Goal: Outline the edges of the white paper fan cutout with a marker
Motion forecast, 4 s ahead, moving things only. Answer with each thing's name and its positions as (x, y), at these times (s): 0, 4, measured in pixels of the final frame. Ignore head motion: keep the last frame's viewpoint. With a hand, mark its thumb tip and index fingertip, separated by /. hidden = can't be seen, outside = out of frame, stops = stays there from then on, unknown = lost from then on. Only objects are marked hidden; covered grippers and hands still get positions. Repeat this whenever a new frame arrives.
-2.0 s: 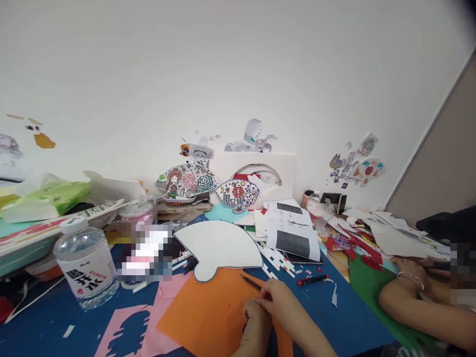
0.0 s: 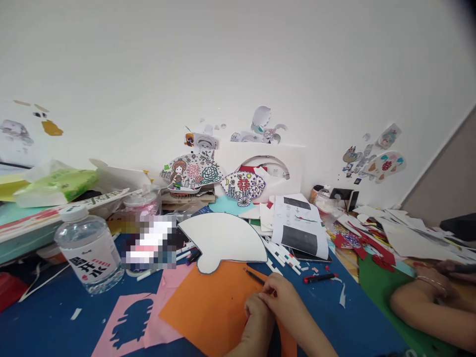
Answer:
left hand: (260, 303)/(260, 310) (203, 232)/(192, 225)
right hand: (264, 294)/(263, 300) (261, 232)/(262, 236)

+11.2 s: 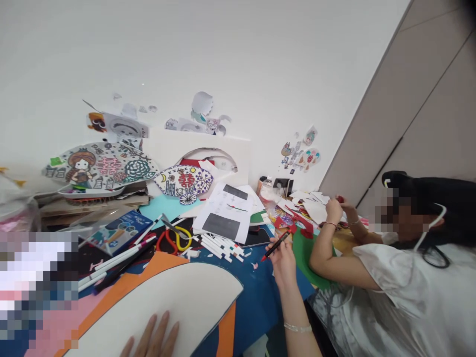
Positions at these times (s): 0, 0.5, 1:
red and black marker: (278, 244) (260, 276) (211, 319)
right hand: (282, 240)/(278, 240) (259, 265)/(258, 264) (194, 347)/(175, 350)

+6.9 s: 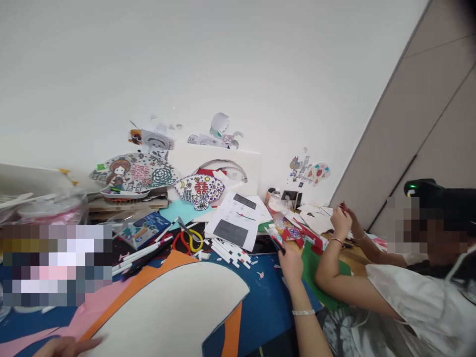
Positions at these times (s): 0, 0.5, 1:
red and black marker: (277, 245) (217, 276) (259, 265)
paper with colorful cartoon illustration: hidden (189, 347) (141, 301)
right hand: (281, 249)/(278, 245) (190, 298)/(191, 307) (245, 255)/(234, 262)

